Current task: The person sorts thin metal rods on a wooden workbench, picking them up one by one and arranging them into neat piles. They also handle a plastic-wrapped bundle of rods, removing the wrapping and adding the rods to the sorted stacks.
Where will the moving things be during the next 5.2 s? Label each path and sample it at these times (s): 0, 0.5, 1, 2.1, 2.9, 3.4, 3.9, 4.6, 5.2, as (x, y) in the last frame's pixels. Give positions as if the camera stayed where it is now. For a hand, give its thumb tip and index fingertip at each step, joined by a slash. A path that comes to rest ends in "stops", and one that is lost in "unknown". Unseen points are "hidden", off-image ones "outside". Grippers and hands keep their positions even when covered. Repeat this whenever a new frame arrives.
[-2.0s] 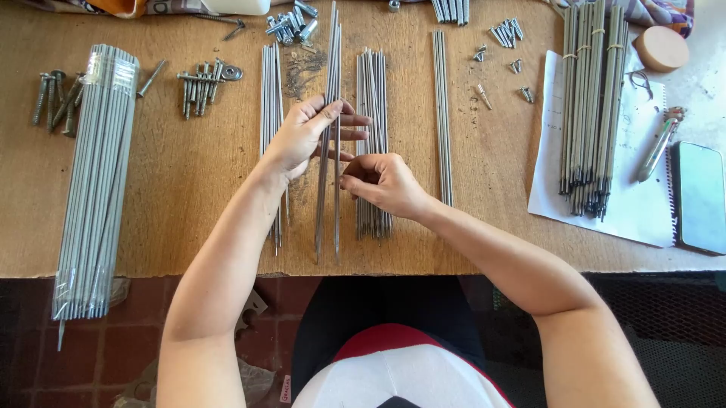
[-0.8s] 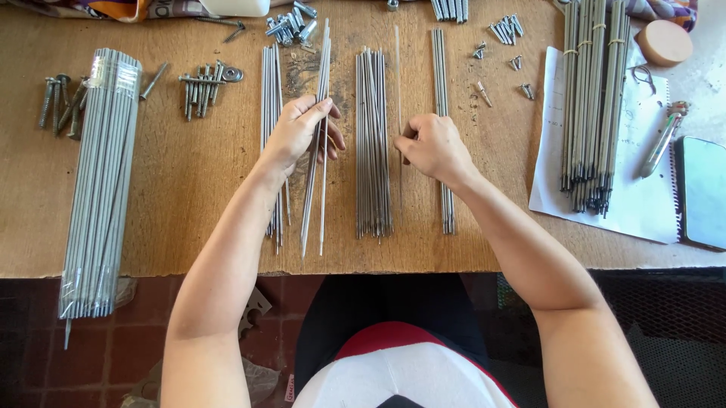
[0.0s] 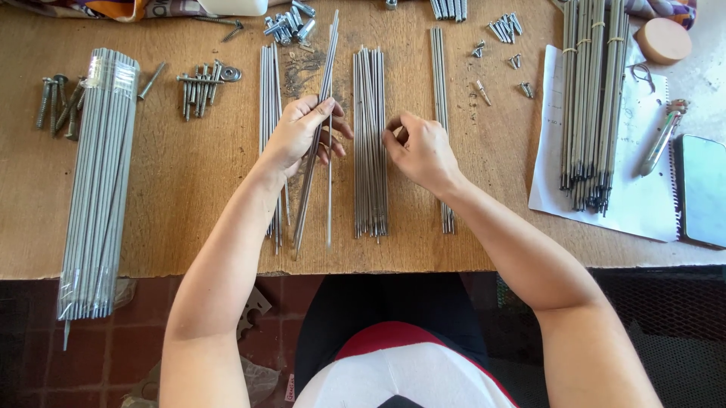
small bunch of thin metal rods: (316, 134) (326, 130) (304, 121) (316, 135) (324, 135) (315, 127) (315, 127) (320, 130) (308, 124)
thin metal rod: (330, 142) (340, 136) (391, 105) hidden hidden hidden hidden hidden hidden
thin metal rod: hidden hidden hidden (334, 146) (347, 148) (404, 123) hidden hidden hidden
thin metal rod: hidden hidden hidden hidden hidden hidden (333, 132) (346, 141) (402, 137)
left hand: (332, 100)/(340, 115) (339, 102)/(347, 114) (307, 82)/(327, 102) (330, 100)/(341, 110) (337, 99)/(348, 109) (328, 93)/(337, 104) (329, 97)/(342, 109) (338, 99)/(349, 116) (325, 88)/(343, 105)
right hand: (386, 135)/(386, 134) (343, 171)/(342, 175) (386, 134)/(388, 138) (382, 148)/(396, 157) (351, 171)/(348, 176) (400, 133)/(407, 142) (385, 140)/(401, 151) (350, 166)/(352, 172) (399, 152)/(408, 159)

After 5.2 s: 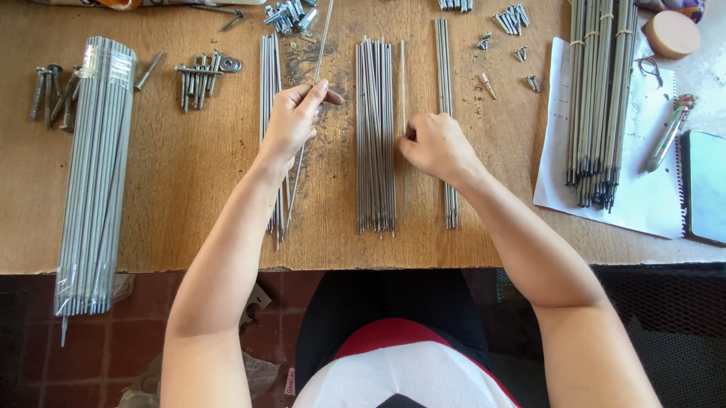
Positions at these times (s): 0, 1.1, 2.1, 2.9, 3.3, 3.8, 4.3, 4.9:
small bunch of thin metal rods: (309, 118) (345, 127) (400, 133) hidden hidden hidden hidden hidden
thin metal rod: hidden hidden hidden hidden (257, 122) (337, 122) (372, 117) (380, 130)
left hand: (326, 81)/(344, 98) (355, 103)/(357, 113) (272, 97)/(256, 102) (278, 110)/(268, 120) (262, 102)/(260, 104) (343, 96)/(337, 101) (337, 87)/(329, 98) (258, 95)/(240, 100)
right hand: (401, 147)/(410, 154) (365, 149)/(364, 158) (398, 133)/(407, 142) (392, 137)/(398, 145) (394, 135)/(399, 143) (364, 148)/(363, 161) (372, 145)/(373, 152) (384, 141)/(391, 150)

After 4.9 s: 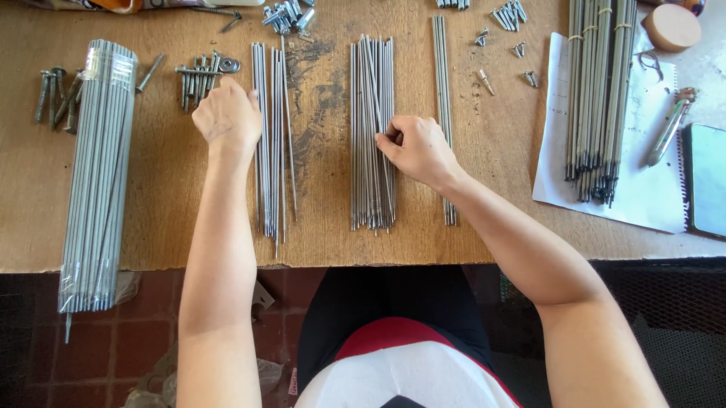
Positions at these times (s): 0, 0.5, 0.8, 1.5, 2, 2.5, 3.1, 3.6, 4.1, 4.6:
thin metal rod: hidden (249, 148) (236, 147) (347, 148) (375, 125) hidden hidden hidden hidden hidden
thin metal rod: hidden hidden hidden hidden hidden hidden hidden (263, 139) (285, 118) (353, 157)
left hand: (255, 96)/(238, 101) (249, 118)/(244, 122) (233, 122)/(230, 119) (357, 115)/(352, 107) (259, 84)/(253, 84) (260, 98)/(245, 98) (271, 103)/(266, 103) (263, 95)/(261, 112) (276, 67)/(275, 81) (342, 104)/(339, 113)
right hand: (379, 140)/(386, 149) (377, 137)/(384, 146) (380, 130)/(386, 142) (344, 162)/(344, 167) (370, 141)/(376, 146) (369, 144)/(378, 150) (370, 140)/(379, 148) (373, 138)/(381, 147) (359, 148)/(363, 154) (349, 159)/(356, 184)

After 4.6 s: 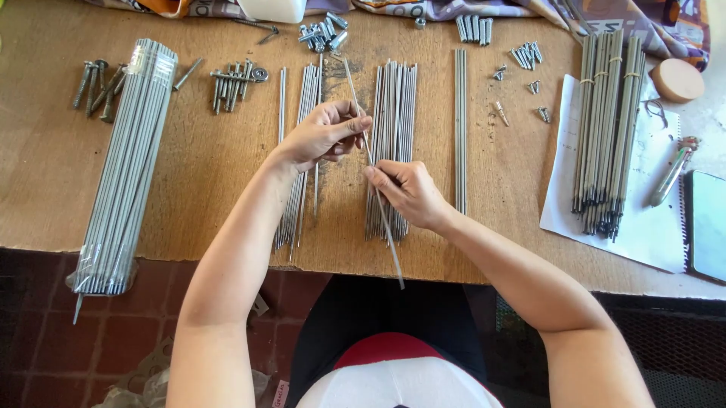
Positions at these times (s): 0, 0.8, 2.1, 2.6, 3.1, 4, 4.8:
thin metal rod: (373, 170) (399, 152) hidden hidden hidden hidden hidden
thin metal rod: hidden hidden hidden (320, 129) (380, 158) (399, 154) hidden
thin metal rod: hidden hidden hidden (320, 134) (375, 171) (368, 144) (361, 152)
left hand: (368, 120)/(364, 128) (339, 98)/(333, 105) (314, 128)/(303, 121) (320, 102)/(318, 100) (386, 147)/(381, 137) (375, 116)/(366, 111) (294, 100)/(280, 93)
right hand: (370, 171)/(373, 196) (391, 144)/(412, 168) (393, 153)/(403, 164) (388, 153)/(396, 167) (372, 168)/(377, 177) (389, 152)/(400, 164) (387, 155)/(400, 158)

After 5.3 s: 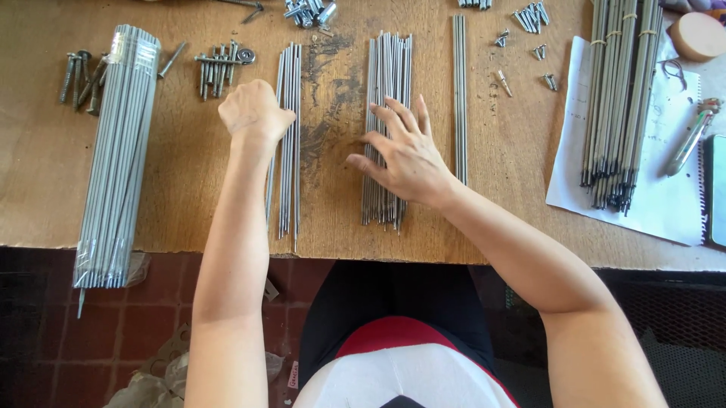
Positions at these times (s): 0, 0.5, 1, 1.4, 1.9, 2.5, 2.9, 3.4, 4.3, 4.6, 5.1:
thin metal rod: (271, 153) (270, 142) (357, 135) (367, 137) (367, 132) (399, 132) (393, 136) hidden hidden hidden hidden
thin metal rod: hidden (270, 142) (358, 139) (366, 137) (365, 127) (341, 124) (360, 134) (362, 129) hidden hidden hidden
thin metal rod: hidden hidden hidden hidden hidden hidden hidden hidden hidden (279, 141) (263, 138)
left hand: (282, 117)/(273, 112) (274, 109)/(272, 118) (359, 99)/(357, 94) (357, 93)/(355, 90) (351, 89)/(349, 88) (324, 69)/(322, 63) (355, 92)/(352, 88) (353, 91)/(355, 93) (294, 72)/(289, 65) (286, 101)/(267, 91) (268, 97)/(259, 92)
right hand: (347, 158)/(365, 144) (358, 144)/(367, 135) (359, 150)/(360, 159) (367, 140)/(371, 149) (369, 134)/(370, 139) (395, 119)/(398, 127) (384, 130)/(398, 139) (387, 132)/(395, 117) (388, 124)/(393, 114) (388, 126)/(392, 115) (392, 126)/(391, 121)

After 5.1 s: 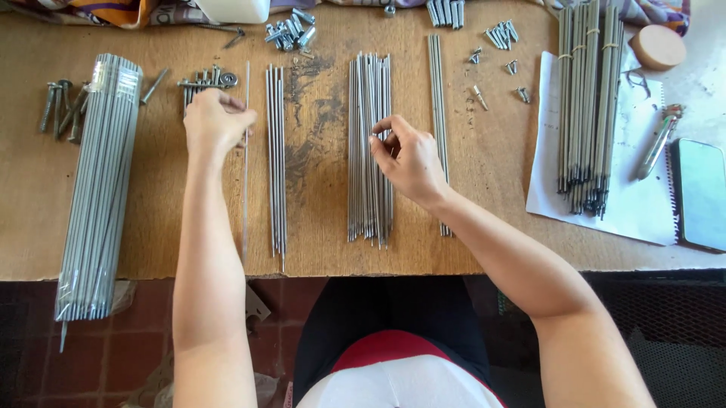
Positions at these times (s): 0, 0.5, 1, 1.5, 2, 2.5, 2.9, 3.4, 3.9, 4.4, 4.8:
thin metal rod: (246, 159) (326, 146) (379, 130) hidden hidden hidden hidden hidden hidden hidden hidden
thin metal rod: hidden hidden hidden (264, 158) (265, 123) (343, 149) (345, 148) hidden hidden hidden hidden
thin metal rod: hidden hidden hidden hidden hidden hidden hidden hidden (268, 153) (260, 156) (315, 143)
left hand: (250, 118)/(241, 113) (313, 106)/(315, 98) (276, 107)/(273, 105) (266, 131)/(261, 139) (264, 93)/(264, 88) (337, 118)/(334, 106) (339, 133)/(335, 122) (295, 110)/(287, 112) (279, 140)/(262, 149) (267, 128)/(261, 142) (314, 114)/(313, 115)
right hand: (372, 143)/(371, 138) (340, 169)/(336, 173) (374, 141)/(374, 148) (375, 144)/(380, 148) (373, 141)/(381, 145) (373, 141)/(379, 148) (372, 141)/(378, 148) (370, 142)/(379, 149) stops

